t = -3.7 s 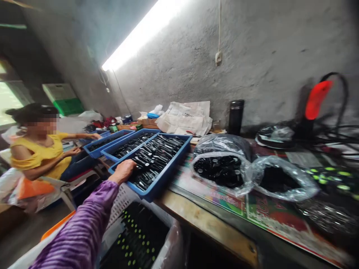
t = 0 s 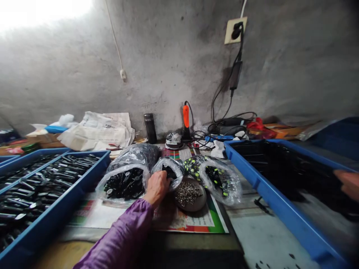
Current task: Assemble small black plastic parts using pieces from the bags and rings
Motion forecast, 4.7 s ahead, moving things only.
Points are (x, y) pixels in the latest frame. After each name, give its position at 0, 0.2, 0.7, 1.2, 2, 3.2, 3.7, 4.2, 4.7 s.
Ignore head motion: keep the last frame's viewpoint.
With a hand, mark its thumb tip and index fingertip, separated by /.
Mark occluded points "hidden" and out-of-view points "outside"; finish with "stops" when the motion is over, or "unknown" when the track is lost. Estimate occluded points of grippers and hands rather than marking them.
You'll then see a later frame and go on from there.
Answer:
small black plastic clip: hidden hidden hidden (166, 194) (189, 266) (190, 267) (187, 268) outside outside
long black plastic handle: hidden hidden hidden (326, 233) outside outside outside outside outside
left hand: (169, 180)/(166, 179) (170, 179)/(166, 178) (170, 177)/(167, 179) (177, 194)/(172, 203) outside outside outside outside outside

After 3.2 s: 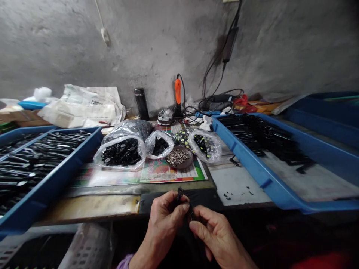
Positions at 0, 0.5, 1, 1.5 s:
small black plastic clip: (179, 196) (178, 196) (185, 212) (186, 212)
left hand: (191, 204)/(188, 204) (182, 199)/(182, 210) (189, 215)/(192, 220) (192, 216)/(195, 219)
right hand: (187, 218)/(191, 229) (187, 217)/(183, 210) (188, 220)/(184, 208) (188, 221)/(183, 206)

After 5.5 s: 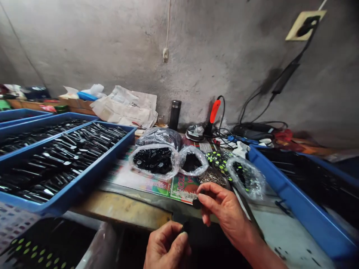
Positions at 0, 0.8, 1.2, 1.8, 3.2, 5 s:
long black plastic handle: (185, 233) (231, 264) outside outside outside hidden
black plastic lever piece: (197, 202) (238, 245) (243, 255) outside outside hidden
left hand: (190, 230)/(187, 239) (237, 262)/outside outside outside outside unknown
right hand: (196, 194)/(196, 196) (240, 234)/(233, 235) (244, 248)/(238, 251) (249, 263)/(244, 265) (237, 255)/outside (218, 198)/(215, 191)

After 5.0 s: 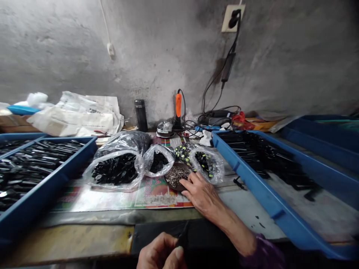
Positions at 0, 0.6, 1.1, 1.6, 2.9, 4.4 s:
long black plastic handle: hidden hidden (175, 238) (178, 241) (178, 244) (182, 258)
black plastic lever piece: hidden hidden (178, 225) (182, 226) (181, 229) (182, 246)
tiny metal pin: hidden hidden (183, 193) (182, 245) (177, 246) hidden
right hand: (185, 191)/(181, 186) (183, 190)/(181, 190) (187, 193)/(185, 196) (188, 241)/(188, 253) (175, 244)/(178, 248) (180, 237)/(177, 241)

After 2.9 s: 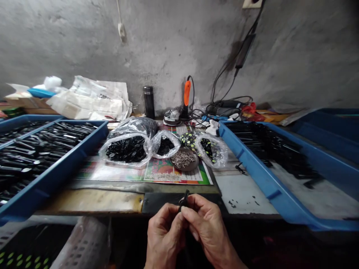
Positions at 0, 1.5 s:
long black plastic handle: (183, 207) (186, 216)
black plastic lever piece: (186, 197) (186, 208)

